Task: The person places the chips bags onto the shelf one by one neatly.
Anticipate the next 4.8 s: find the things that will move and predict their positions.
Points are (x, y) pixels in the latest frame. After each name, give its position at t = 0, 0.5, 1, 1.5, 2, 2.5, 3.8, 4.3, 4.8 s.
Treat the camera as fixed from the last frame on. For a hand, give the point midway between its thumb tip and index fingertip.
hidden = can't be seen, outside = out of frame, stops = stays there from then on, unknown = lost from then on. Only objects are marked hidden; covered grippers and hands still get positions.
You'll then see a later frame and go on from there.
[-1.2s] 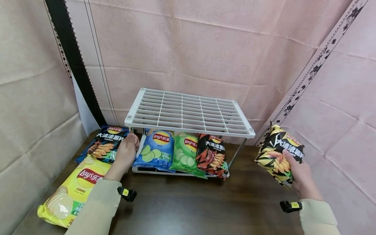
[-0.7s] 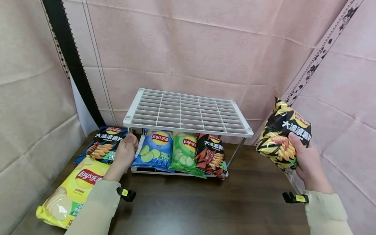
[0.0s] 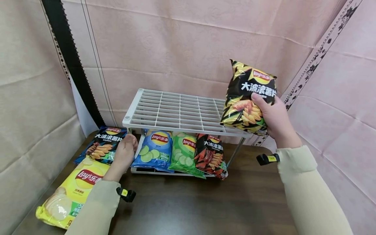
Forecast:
black and yellow Lay's wavy chips bag: (249, 99) (231, 106) (226, 108) stops
yellow Lay's chips bag: (75, 193) (75, 193) (75, 193) (75, 193) (75, 193) (75, 193) hidden hidden (88, 198)
left hand: (130, 140) (130, 140) (130, 140) (130, 140) (132, 139) (122, 138) unknown
right hand: (255, 94) (240, 99) (234, 107) (236, 108) (256, 110) (248, 139) (230, 148) stops

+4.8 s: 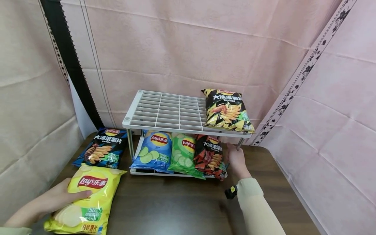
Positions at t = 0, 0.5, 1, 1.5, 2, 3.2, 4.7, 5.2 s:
yellow Lay's chips bag: (88, 199) (88, 199) (87, 198) (96, 191) (121, 161) (168, 102) (187, 108) (188, 107)
left hand: (84, 187) (83, 184) (84, 184) (91, 172) (113, 146) (156, 94) (177, 99) (174, 100)

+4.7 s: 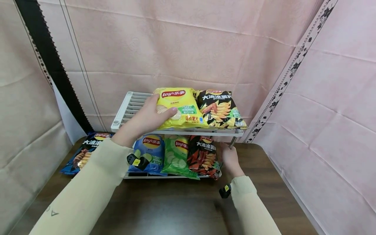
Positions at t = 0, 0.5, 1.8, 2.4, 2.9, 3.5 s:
black and blue Lay's wavy chips bag: (86, 152) (86, 152) (86, 152) (86, 152) (86, 152) (95, 153)
left hand: (166, 100) (163, 102) (88, 130) (81, 145) (81, 150) (82, 155)

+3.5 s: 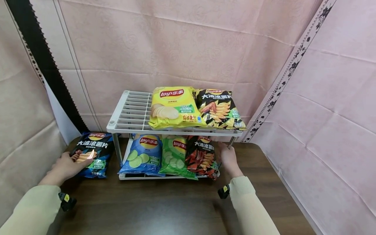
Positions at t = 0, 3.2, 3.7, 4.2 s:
black and blue Lay's wavy chips bag: (90, 155) (84, 166) (85, 168) hidden

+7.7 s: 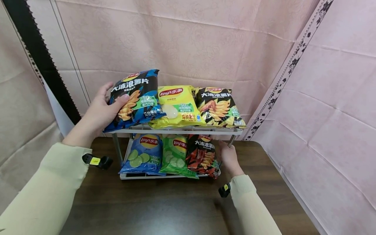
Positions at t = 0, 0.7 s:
left hand: (118, 88) (102, 111)

